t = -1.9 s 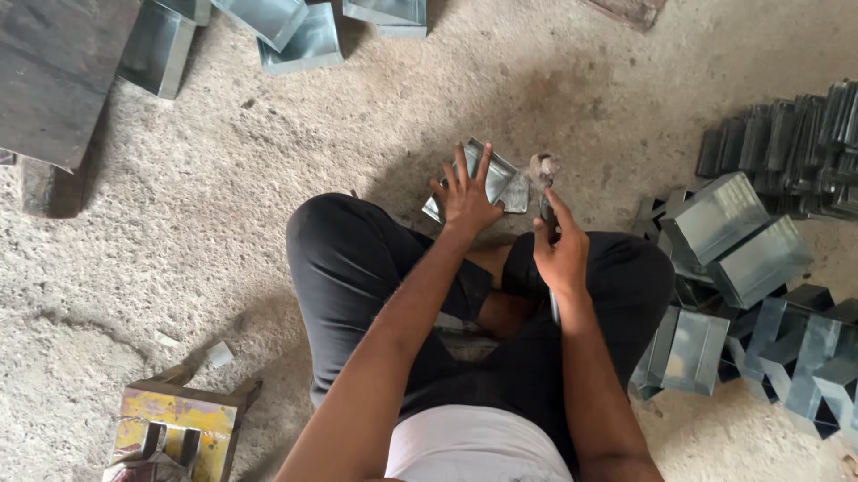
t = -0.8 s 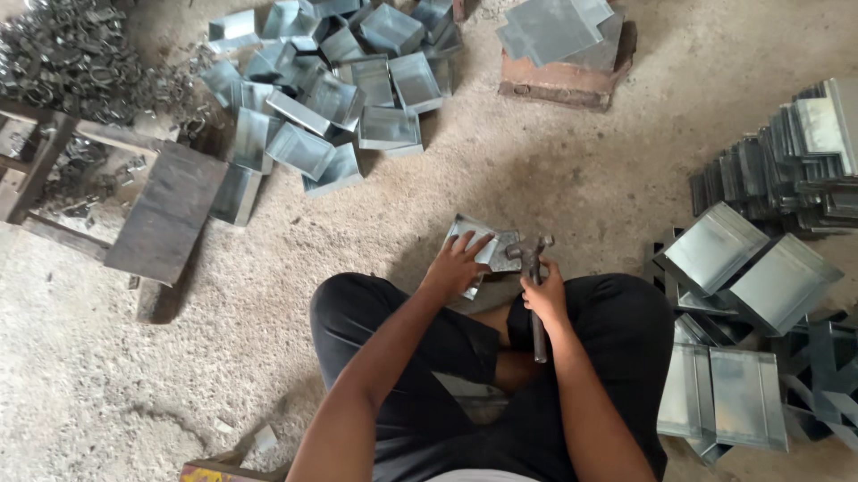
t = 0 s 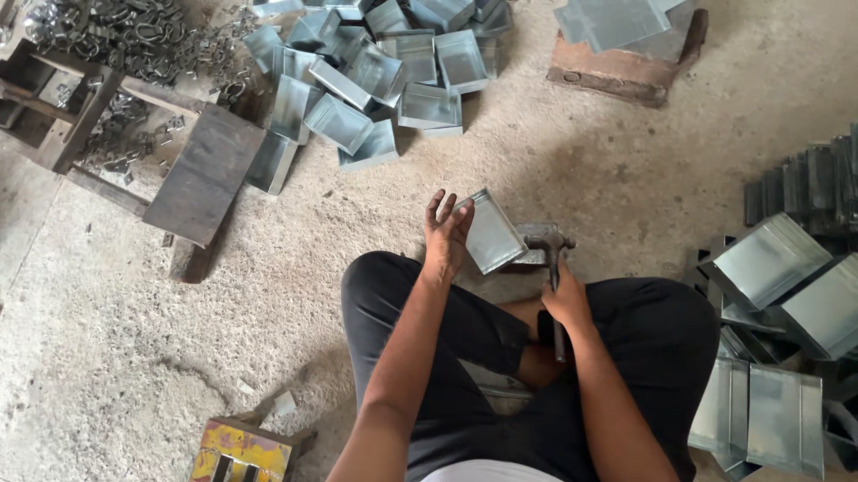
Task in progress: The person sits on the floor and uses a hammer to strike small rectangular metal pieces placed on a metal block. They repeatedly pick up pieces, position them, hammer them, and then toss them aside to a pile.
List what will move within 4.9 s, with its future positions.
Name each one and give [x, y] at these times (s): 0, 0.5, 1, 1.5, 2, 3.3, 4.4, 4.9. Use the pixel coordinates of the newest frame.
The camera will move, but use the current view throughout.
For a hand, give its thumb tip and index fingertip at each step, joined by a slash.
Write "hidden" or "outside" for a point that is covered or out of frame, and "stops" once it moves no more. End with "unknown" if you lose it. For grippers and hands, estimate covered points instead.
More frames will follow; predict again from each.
ball-peen hammer: [554, 270] [558, 270] [556, 268] [556, 273] [556, 270] [569, 261] [572, 259] [592, 228]
rectangular sheet-metal tray: [488, 232] [490, 230] [488, 229] [488, 232] [489, 229] [501, 255] [508, 231] [509, 231]
left hand: [462, 215]/[442, 195] [460, 218]/[438, 195] [457, 224]/[433, 189] [453, 211]/[432, 191] [455, 209]/[433, 191] [502, 228]/[525, 219] [523, 230]/[524, 214] [523, 227]/[523, 215]
right hand: [548, 285]/[562, 255] [552, 282]/[561, 248] [551, 282]/[560, 248] [548, 283]/[563, 246] [551, 283]/[559, 251] [554, 270]/[579, 242] [559, 265]/[575, 246] [581, 253]/[601, 223]

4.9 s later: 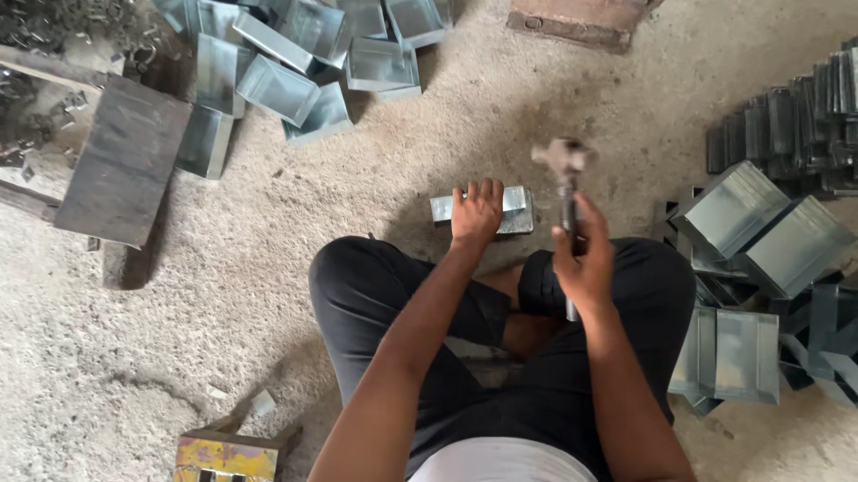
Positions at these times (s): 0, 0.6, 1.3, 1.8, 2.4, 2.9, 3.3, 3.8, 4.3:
ball-peen hammer: [568, 204] [559, 228] [570, 240] [524, 202] [494, 218] [515, 218] [516, 211] [531, 231] [548, 221]
rectangular sheet-metal tray: [477, 205] [481, 208] [478, 207] [502, 180] [508, 194] [459, 214] [457, 205] [452, 187] [460, 202]
left hand: [492, 200]/[492, 186] [497, 196]/[495, 181] [488, 193]/[489, 174] [479, 206]/[472, 183] [482, 206]/[479, 182] [478, 197]/[479, 184] [475, 202]/[477, 188] [483, 196]/[471, 182] [487, 189]/[478, 199]
right hand: [557, 230]/[578, 198] [547, 240]/[567, 208] [557, 241]/[572, 211] [521, 245]/[549, 196] [496, 240]/[504, 200] [514, 230]/[523, 193] [516, 234]/[526, 200] [528, 245]/[537, 216] [540, 251]/[559, 224]

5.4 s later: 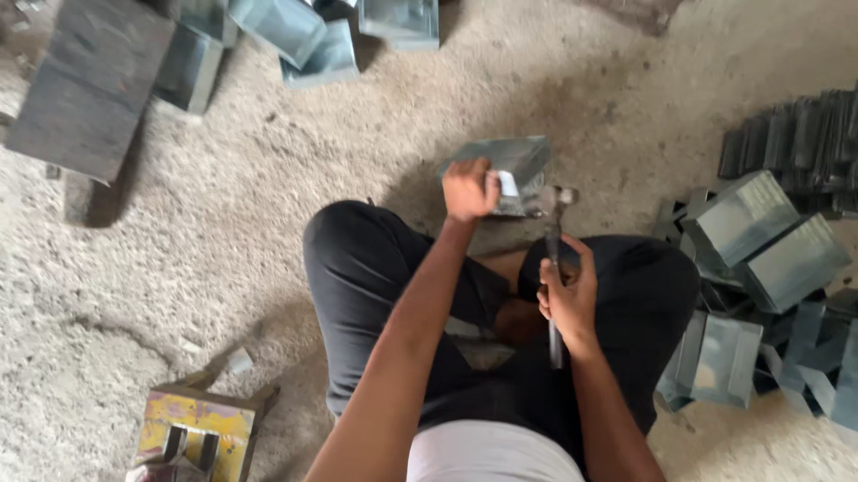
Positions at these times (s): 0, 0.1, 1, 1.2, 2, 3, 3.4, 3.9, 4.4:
ball-peen hammer: [554, 246] [563, 238] [544, 222] [543, 224] [582, 256] [582, 256] [582, 256] [560, 229] [566, 229]
rectangular sheet-metal tray: [501, 171] [475, 160] [463, 176] [456, 166] outside stops
rectangular sheet-metal tray: [740, 218] [740, 218] [740, 218] [740, 218] [740, 218] [649, 135] [483, 206] [481, 195] [483, 195]
left hand: [497, 169]/[493, 163] [508, 180]/[500, 176] [446, 185]/[423, 176] [444, 173]/[395, 169] [469, 215]/[472, 187] [497, 181]/[501, 179] [474, 179]/[466, 173] [467, 173]/[447, 159] [479, 171]/[456, 154]
right hand: [546, 265]/[562, 240] [549, 253]/[568, 230] [529, 234]/[539, 212] [529, 234]/[535, 212] [605, 256]/[617, 238] [648, 172]/[663, 158] [497, 258]/[498, 235] [533, 224]/[553, 197] [544, 208]/[573, 171]

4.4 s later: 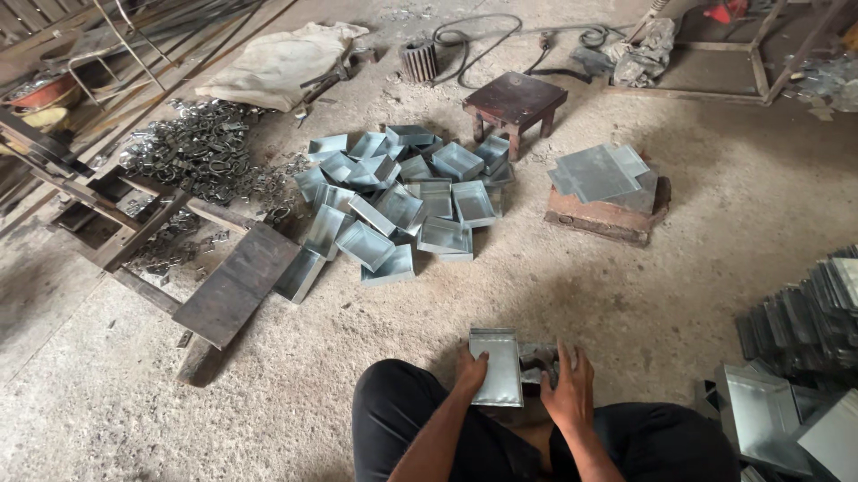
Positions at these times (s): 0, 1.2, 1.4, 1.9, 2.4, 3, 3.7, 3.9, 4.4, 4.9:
ball-peen hammer: [547, 372] [547, 372] [547, 372] [547, 372] [547, 372] [547, 372] [547, 376] [555, 392] [553, 383] [549, 377]
right hand: [545, 374]/[562, 340] [523, 380]/[532, 341] [523, 379]/[532, 341] [522, 374]/[528, 339] [515, 379]/[516, 344] [527, 378]/[533, 340] [541, 381]/[557, 355] [545, 385]/[550, 377] [546, 375]/[563, 352] [539, 373]/[560, 336]

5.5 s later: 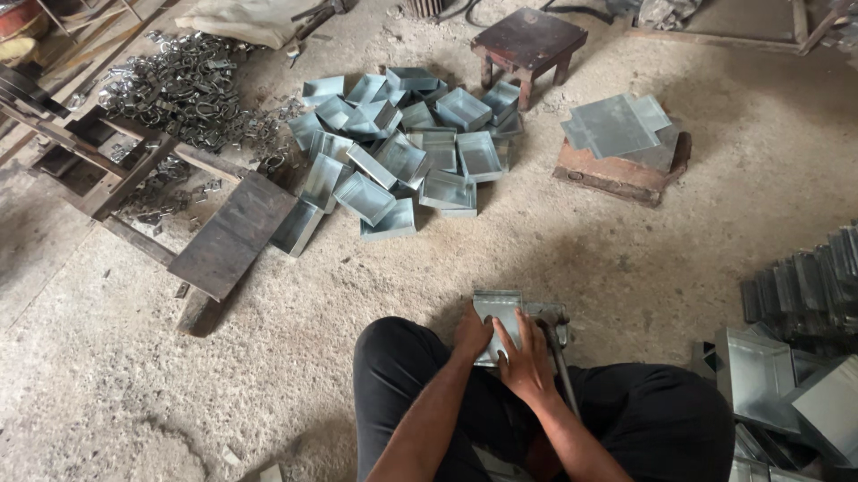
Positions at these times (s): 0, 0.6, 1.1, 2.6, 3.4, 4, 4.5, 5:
rectangular sheet-metal tray: [496, 328] [499, 331] [495, 329] [505, 318] [505, 332] [505, 330] [516, 331] [504, 329]
left hand: [491, 317]/[473, 300] [490, 317]/[470, 299] [490, 318]/[471, 299] [507, 298]/[469, 284] [482, 301]/[454, 287] [492, 304]/[469, 300] [517, 317]/[504, 283] [497, 309]/[477, 279]
right hand: [501, 352]/[496, 320] [546, 331]/[544, 304] [523, 337]/[521, 310] [553, 335]/[575, 294] [537, 341]/[546, 301] [557, 332]/[582, 294] [525, 343]/[526, 308] [528, 339]/[538, 301]

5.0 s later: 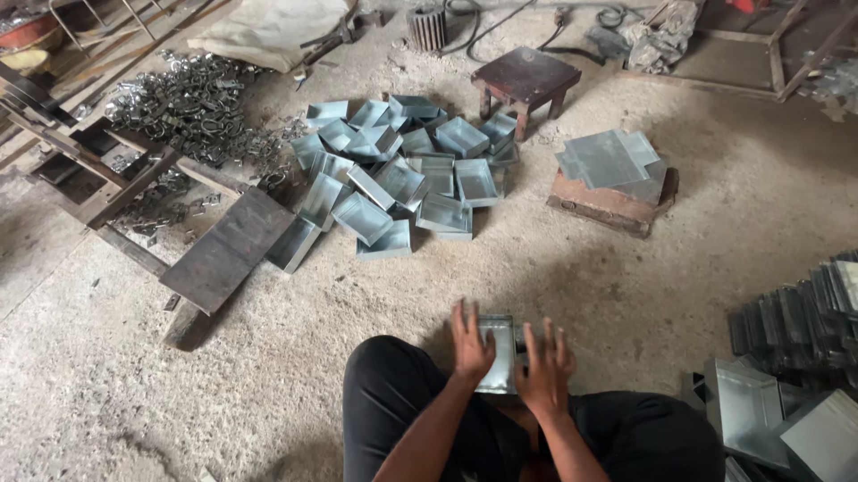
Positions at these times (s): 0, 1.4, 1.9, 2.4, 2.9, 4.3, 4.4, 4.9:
ball-peen hammer: hidden [542, 368] [546, 368] [562, 363] stops
left hand: [488, 333]/[470, 301] [475, 325]/[453, 310] [474, 331]/[463, 309] [483, 335]/[500, 314] [496, 330]/[514, 319] stops
right hand: [518, 364]/[529, 326] [536, 367]/[549, 372] [537, 365]/[550, 365] [553, 356]/[571, 350] [548, 360]/[567, 340] stops

